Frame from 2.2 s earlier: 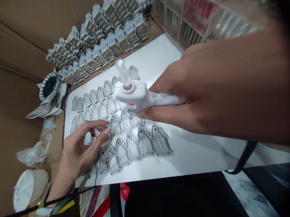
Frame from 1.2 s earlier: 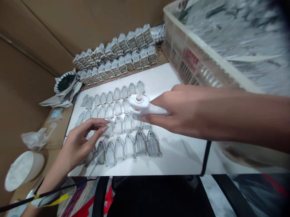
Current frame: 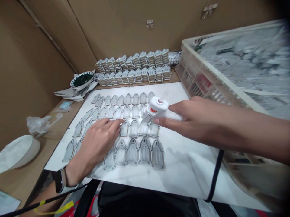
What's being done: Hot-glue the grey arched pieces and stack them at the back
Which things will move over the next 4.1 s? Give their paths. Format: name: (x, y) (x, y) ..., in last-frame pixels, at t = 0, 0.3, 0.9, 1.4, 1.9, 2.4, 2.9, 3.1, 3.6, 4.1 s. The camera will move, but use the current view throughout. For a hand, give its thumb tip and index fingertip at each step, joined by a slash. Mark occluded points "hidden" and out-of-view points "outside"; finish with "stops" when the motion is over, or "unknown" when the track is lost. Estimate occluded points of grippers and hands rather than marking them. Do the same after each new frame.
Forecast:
white hot glue gun with orange trigger: (159, 110) (159, 108) (156, 102) (156, 102) (155, 102) (157, 103) (147, 109) (141, 112) (149, 113) (153, 112)
left hand: (117, 127)/(121, 123) (118, 129)/(122, 122) (115, 129)/(120, 118) (115, 129)/(122, 120) (117, 130)/(122, 119) (116, 129)/(121, 120) (116, 131)/(121, 124) (115, 131)/(122, 125) stops
right hand: (154, 117)/(176, 126) (148, 115)/(177, 126) (143, 110)/(176, 121) (144, 109)/(174, 122) (144, 109)/(173, 121) (145, 110)/(180, 122) (136, 121)/(166, 128) (129, 124)/(155, 130) (143, 124)/(163, 132) (148, 124)/(167, 132)

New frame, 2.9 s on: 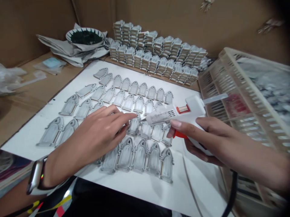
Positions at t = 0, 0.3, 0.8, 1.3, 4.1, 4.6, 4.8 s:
white hot glue gun with orange trigger: (185, 115) (177, 115) (177, 118) (180, 118) hidden hidden (177, 119)
right hand: (169, 126)/(199, 145) (158, 127)/(182, 141) (168, 129)/(183, 144) (171, 130)/(187, 145) unknown

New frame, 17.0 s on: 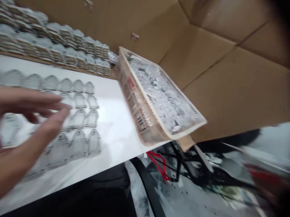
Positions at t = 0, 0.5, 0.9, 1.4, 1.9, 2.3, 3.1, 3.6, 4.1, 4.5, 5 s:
white hot glue gun with orange trigger: (180, 146) (157, 140) (121, 131) (120, 124) (120, 124) (118, 123) stops

